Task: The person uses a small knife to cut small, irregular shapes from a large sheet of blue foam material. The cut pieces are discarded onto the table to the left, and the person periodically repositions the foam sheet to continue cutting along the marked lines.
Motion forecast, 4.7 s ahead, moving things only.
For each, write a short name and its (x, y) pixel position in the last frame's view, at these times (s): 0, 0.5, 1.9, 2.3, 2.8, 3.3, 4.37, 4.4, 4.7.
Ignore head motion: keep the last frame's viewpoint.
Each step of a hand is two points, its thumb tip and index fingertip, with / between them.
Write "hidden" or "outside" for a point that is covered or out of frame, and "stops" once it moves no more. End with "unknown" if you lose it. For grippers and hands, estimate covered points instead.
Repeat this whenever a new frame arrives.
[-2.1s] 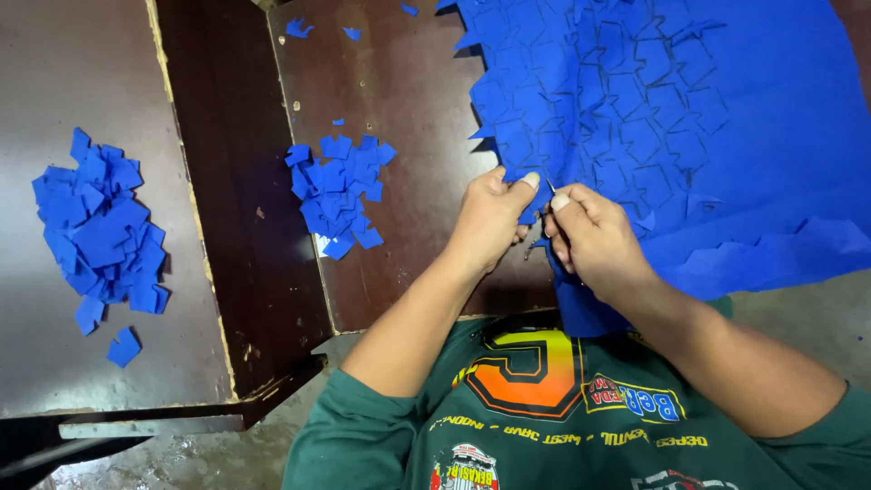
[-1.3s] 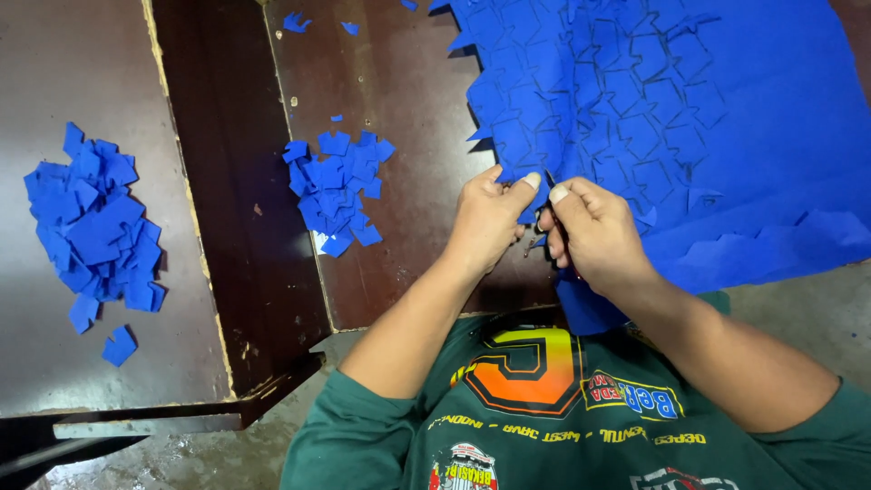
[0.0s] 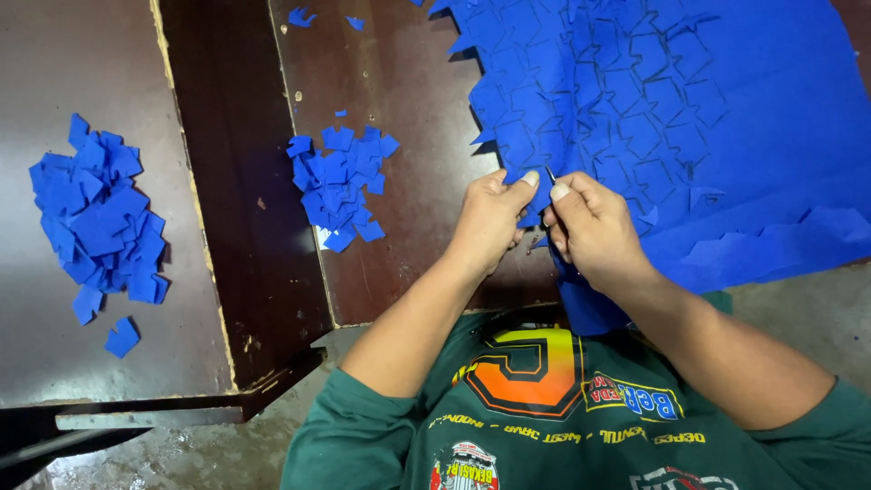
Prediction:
large blue foam sheet: (661, 140) (660, 139) (665, 138) (643, 129) (664, 131) (666, 156) (705, 180) (701, 176) (678, 174)
small red-handled cutting tool: (559, 196) (558, 195) (564, 180) (559, 192) (580, 202) (618, 36) (580, 156) (579, 155) (558, 191)
small jagged blue foam scrap: hidden hidden hidden (490, 190) (492, 141) (492, 141) hidden hidden hidden
left hand: (531, 176)/(538, 196) (534, 183)/(537, 203) (508, 173)/(517, 170) (492, 181)/(498, 177) (551, 142)/(545, 122) (556, 190)/(553, 191) (516, 149)/(517, 145) (513, 152)/(513, 150) (506, 159)/(511, 140)
right hand: (557, 187)/(543, 214) (555, 184)/(543, 210) (561, 167)/(543, 176) (549, 166)/(530, 171) (591, 174)/(572, 168) (617, 56)/(614, 22) (586, 122)/(563, 125) (585, 125)/(561, 128) (550, 166)/(531, 166)

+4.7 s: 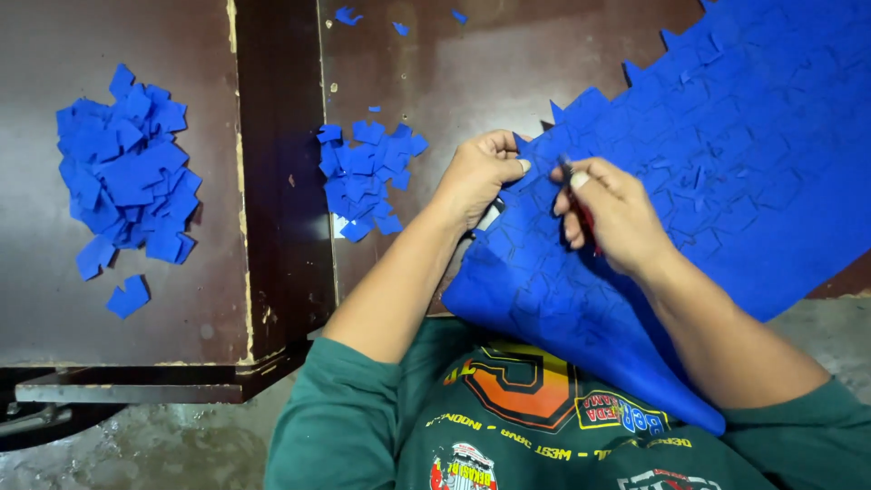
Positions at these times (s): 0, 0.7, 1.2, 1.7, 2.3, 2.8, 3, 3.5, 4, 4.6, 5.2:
large blue foam sheet: (687, 197) (678, 198) (670, 196) (667, 194) (665, 195) (664, 193) (662, 190) stops
small red-handled cutting tool: (578, 201) (557, 214) (552, 211) (550, 209) (547, 209) (546, 206) (542, 203) (538, 199) stops
left hand: (530, 169)/(535, 152) (520, 168)/(520, 166) (516, 170)/(515, 172) (517, 165)/(518, 172) (515, 167)/(516, 177) (511, 178)/(512, 179) (512, 179)/(513, 180) (509, 175)/(510, 177) (510, 180)/(512, 179) (513, 184)/(514, 186) (512, 190)/(514, 187)
right hand: (574, 178)/(555, 177) (549, 193)/(535, 207) (544, 194)/(535, 210) (542, 194)/(534, 211) (540, 194)/(532, 210) (540, 189)/(531, 205) (535, 186)/(529, 207) stops

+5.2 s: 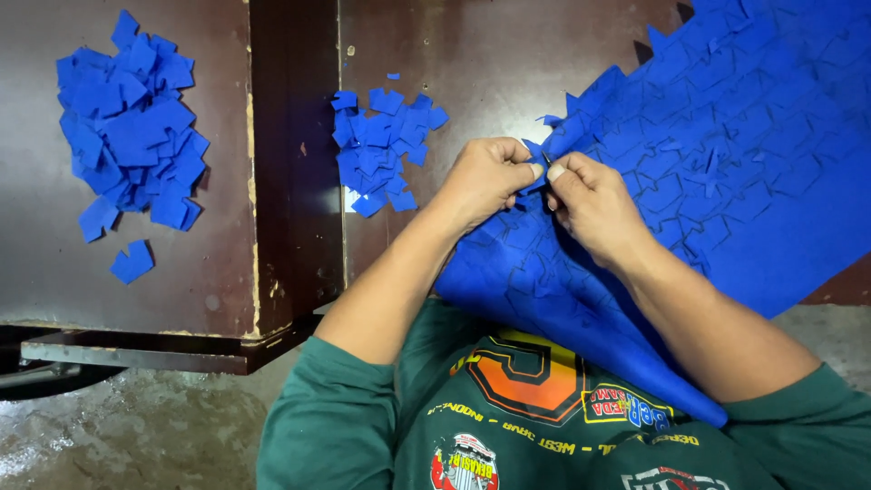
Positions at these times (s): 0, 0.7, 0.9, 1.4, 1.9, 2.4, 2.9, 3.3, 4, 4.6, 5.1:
large blue foam sheet: (690, 182) (693, 181) (697, 178) (694, 172) (685, 169) (680, 171) (681, 172) (680, 171) (679, 170) (713, 140) (726, 111)
small red-handled cutting tool: (557, 184) (559, 185) (565, 182) (560, 170) (551, 178) (547, 175) (548, 174) (545, 174) (553, 170) (671, 121) (670, 68)
left hand: (534, 173)/(536, 170) (516, 144)/(512, 136) (514, 119)/(512, 116) (509, 126)/(509, 120) (519, 133)/(511, 129) (515, 132)/(511, 132) (512, 137)/(509, 134) (516, 149)/(510, 137) (508, 125)/(501, 120) (589, 73)/(587, 60) (600, 37)/(601, 25)
right hand: (554, 172)/(545, 188) (557, 171)/(544, 177) (565, 171)/(548, 170) (557, 152)/(542, 159) (542, 156)/(529, 172) (539, 154)/(528, 170) (540, 153)/(527, 168) (540, 155)/(527, 170) (549, 147)/(532, 159) (701, 83)/(670, 83) (676, 47)/(661, 45)

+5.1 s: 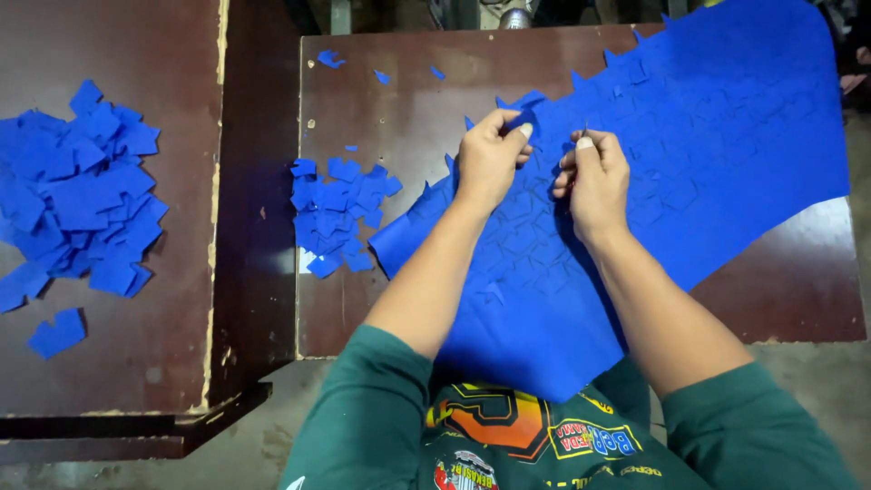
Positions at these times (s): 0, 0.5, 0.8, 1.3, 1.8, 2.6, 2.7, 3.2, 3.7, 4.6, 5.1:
large blue foam sheet: (626, 191) (613, 178) (610, 180) (609, 184) (609, 184) (610, 184) (611, 183) (617, 180) (614, 181) stops
small red-handled cutting tool: (581, 157) (563, 167) (551, 173) (551, 174) (550, 173) (552, 170) (553, 169) (557, 167) (552, 173) (542, 176) (544, 174)
left hand: (526, 129)/(526, 120) (525, 123)/(524, 121) (528, 124)/(525, 122) (525, 129)/(526, 129) (529, 132)/(529, 132) (528, 136)/(530, 134) (529, 140)/(530, 136) (534, 147)/(536, 143) (524, 139)/(529, 125) (524, 131)/(526, 121) (525, 132)/(525, 125)
right hand: (584, 141)/(573, 139) (569, 148)/(555, 133) (559, 157)/(539, 149) (552, 157)/(533, 157) (550, 158)/(535, 162) (552, 156)/(537, 159) (553, 156)/(538, 158) (557, 155)/(541, 157) (555, 157)/(540, 150) (543, 162)/(526, 168) (545, 160)/(528, 167)

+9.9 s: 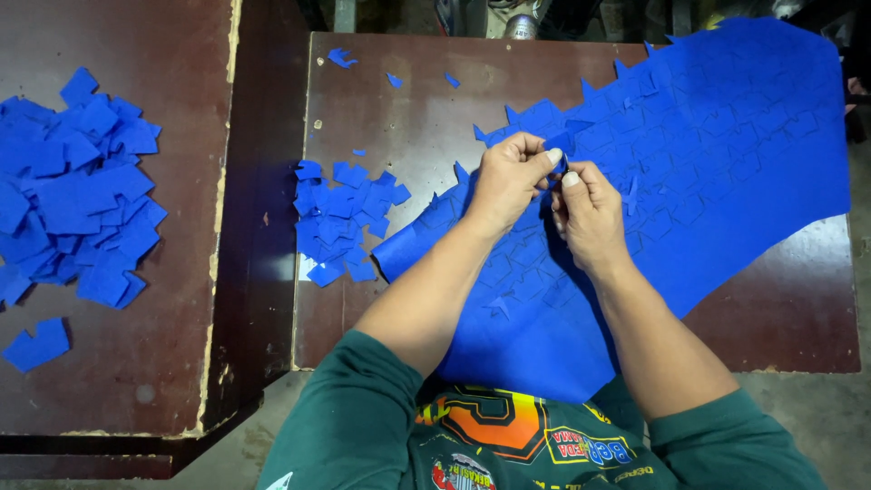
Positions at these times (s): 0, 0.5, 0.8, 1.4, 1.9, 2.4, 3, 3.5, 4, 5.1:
left hand: (555, 154)/(552, 155) (555, 154)/(552, 155) (555, 155)/(552, 156) (558, 161)/(556, 156) (527, 144)/(526, 133) (544, 155)/(547, 146) (546, 152)/(548, 153) (540, 147)/(541, 146) stops

